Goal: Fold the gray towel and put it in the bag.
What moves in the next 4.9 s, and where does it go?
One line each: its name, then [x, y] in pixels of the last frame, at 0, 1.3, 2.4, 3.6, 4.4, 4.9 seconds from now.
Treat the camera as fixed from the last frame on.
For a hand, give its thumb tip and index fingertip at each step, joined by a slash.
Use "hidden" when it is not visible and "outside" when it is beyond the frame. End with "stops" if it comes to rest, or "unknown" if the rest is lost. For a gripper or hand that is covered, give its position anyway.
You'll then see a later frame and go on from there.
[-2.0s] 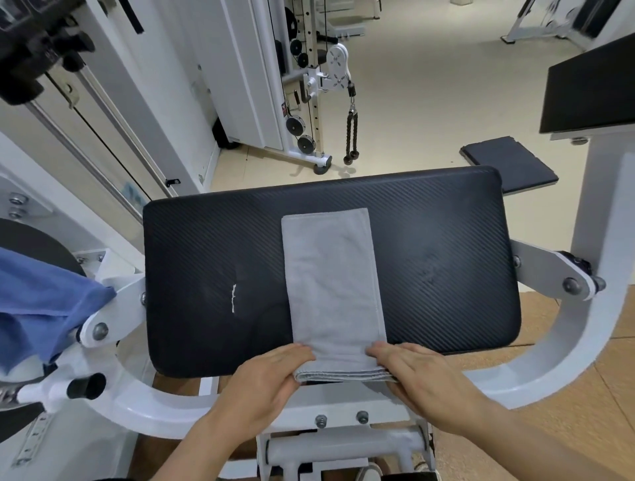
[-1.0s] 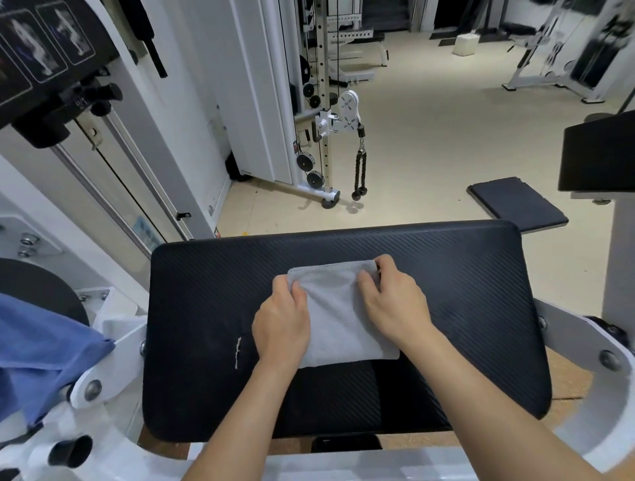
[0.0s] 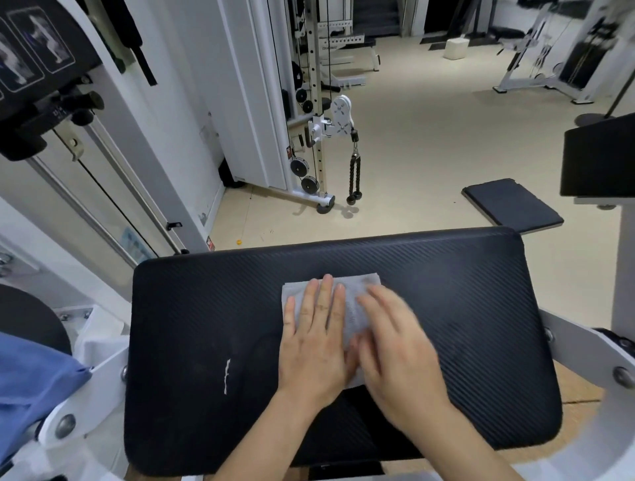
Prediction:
gray towel: [347, 322] [366, 427] [374, 416] outside hidden hidden
left hand: [352, 331]/[333, 287] outside/[369, 451] [339, 426]/[344, 394] outside unknown
right hand: [368, 326]/[363, 293] [401, 471]/[374, 439] [392, 388]/[417, 410] outside unknown

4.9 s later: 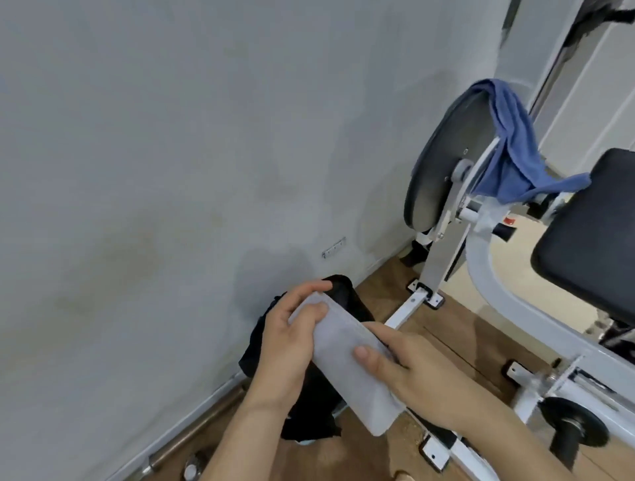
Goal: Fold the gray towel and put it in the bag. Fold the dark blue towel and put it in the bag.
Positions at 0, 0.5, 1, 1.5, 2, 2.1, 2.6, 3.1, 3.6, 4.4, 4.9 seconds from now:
gray towel: [347, 362] [362, 307] [331, 308] [319, 307] [314, 355] [310, 355] [332, 346] [328, 341] [330, 332] hidden hidden
black duffel bag: [303, 367] [303, 367] [311, 348] [306, 347] [308, 347] [309, 348] [306, 357] [304, 360] [304, 365] [324, 315] [324, 315]
left hand: [324, 310]/[332, 289] [339, 304]/[338, 281] [297, 338]/[310, 337] [298, 333]/[311, 333] [289, 330]/[298, 333] [291, 329]/[300, 333] [301, 340]/[309, 335] [311, 336]/[322, 325] [310, 339]/[310, 323] [336, 203]/[357, 204] [520, 107]/[536, 103]
right hand: [353, 346]/[342, 343] [367, 313]/[364, 303] [335, 311]/[328, 308] [320, 311]/[316, 307] [318, 345]/[309, 347] [308, 351]/[313, 347] [334, 349]/[323, 337] [322, 330]/[318, 331] [347, 315]/[343, 312] [455, 193]/[448, 172] [545, 139]/[557, 115]

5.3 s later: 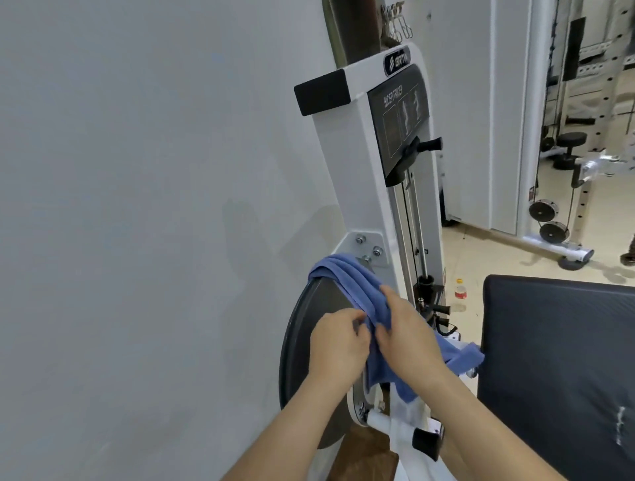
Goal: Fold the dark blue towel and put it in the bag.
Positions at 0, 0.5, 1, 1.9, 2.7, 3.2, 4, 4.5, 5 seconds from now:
dark blue towel: [377, 312] [385, 349] [343, 432] hidden hidden outside outside outside outside
left hand: [364, 321]/[369, 327] [361, 358]/[384, 343] [279, 380]/[281, 367] unknown
right hand: [378, 319]/[382, 283] [352, 307]/[342, 307] [333, 327]/[299, 340] unknown

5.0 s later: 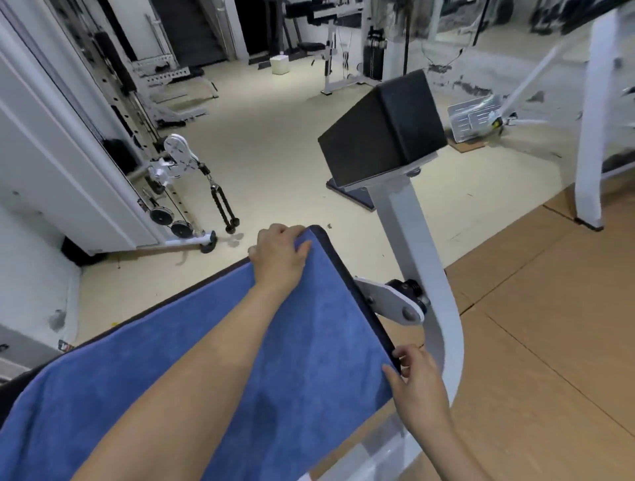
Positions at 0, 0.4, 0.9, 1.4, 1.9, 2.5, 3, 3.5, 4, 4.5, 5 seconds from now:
dark blue towel: [268, 382] [274, 361] [226, 396] [205, 406] [174, 412] [147, 437] [118, 458] [111, 467] [108, 457] [141, 438] [177, 433]
left hand: [303, 237]/[300, 227] [311, 221]/[310, 221] [217, 368]/[224, 354] outside outside outside outside outside outside outside outside
right hand: [385, 363]/[391, 354] [387, 348]/[391, 356] [333, 361]/[323, 346] [87, 472]/[60, 442] [84, 427]/[52, 390] outside/[4, 390] outside outside outside outside [3, 442]/outside

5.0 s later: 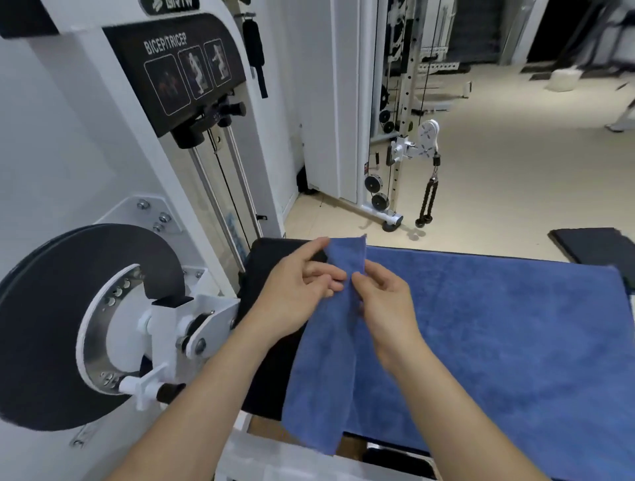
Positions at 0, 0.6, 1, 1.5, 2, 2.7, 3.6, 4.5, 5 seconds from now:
dark blue towel: [446, 352] [511, 369] [524, 369] [509, 356] [508, 360] [522, 372] [541, 416] [391, 376] [390, 351]
left hand: [324, 279]/[330, 237] [497, 231]/[510, 234] [628, 239]/[627, 246] [625, 265]/[625, 270] [620, 256]/[609, 259] [612, 265]/[616, 269] [310, 253]/[339, 245] [303, 285]/[308, 281] [310, 244]/[312, 238]
right hand: [353, 275]/[340, 259] [496, 386]/[492, 385] [634, 478]/outside outside outside outside outside [500, 313]/[496, 320] [474, 253]/[476, 257]

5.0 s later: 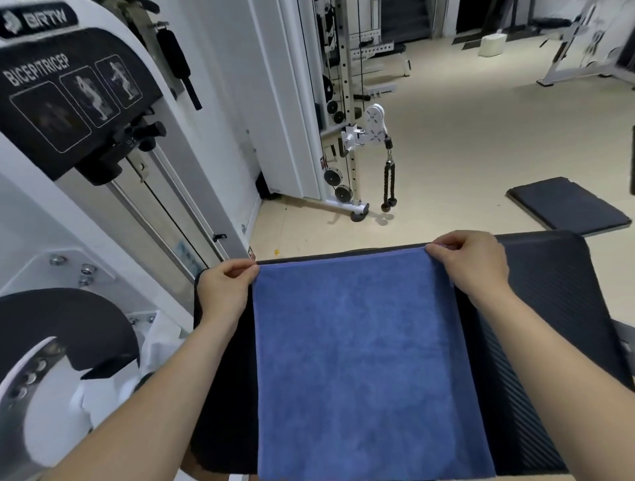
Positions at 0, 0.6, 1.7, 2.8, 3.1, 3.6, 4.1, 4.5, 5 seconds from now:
dark blue towel: [362, 367] [356, 357] [359, 354] [359, 356] [361, 367] [362, 378] [361, 339] [357, 338] [368, 337]
left hand: [256, 267]/[256, 262] [253, 356]/[249, 347] [266, 467]/[259, 463] [269, 478]/[268, 460] [259, 479]/[262, 474] [237, 418]/[240, 408] [253, 305]/[255, 307] [259, 296]/[259, 304] [351, 330]/[335, 290]
right hand: [428, 243]/[430, 247] [485, 347]/[482, 333] [480, 470]/[488, 468] outside/[465, 468] outside/[480, 478] [504, 401]/[488, 402] [456, 281]/[446, 282] [445, 283]/[445, 276] [450, 285]/[443, 265]

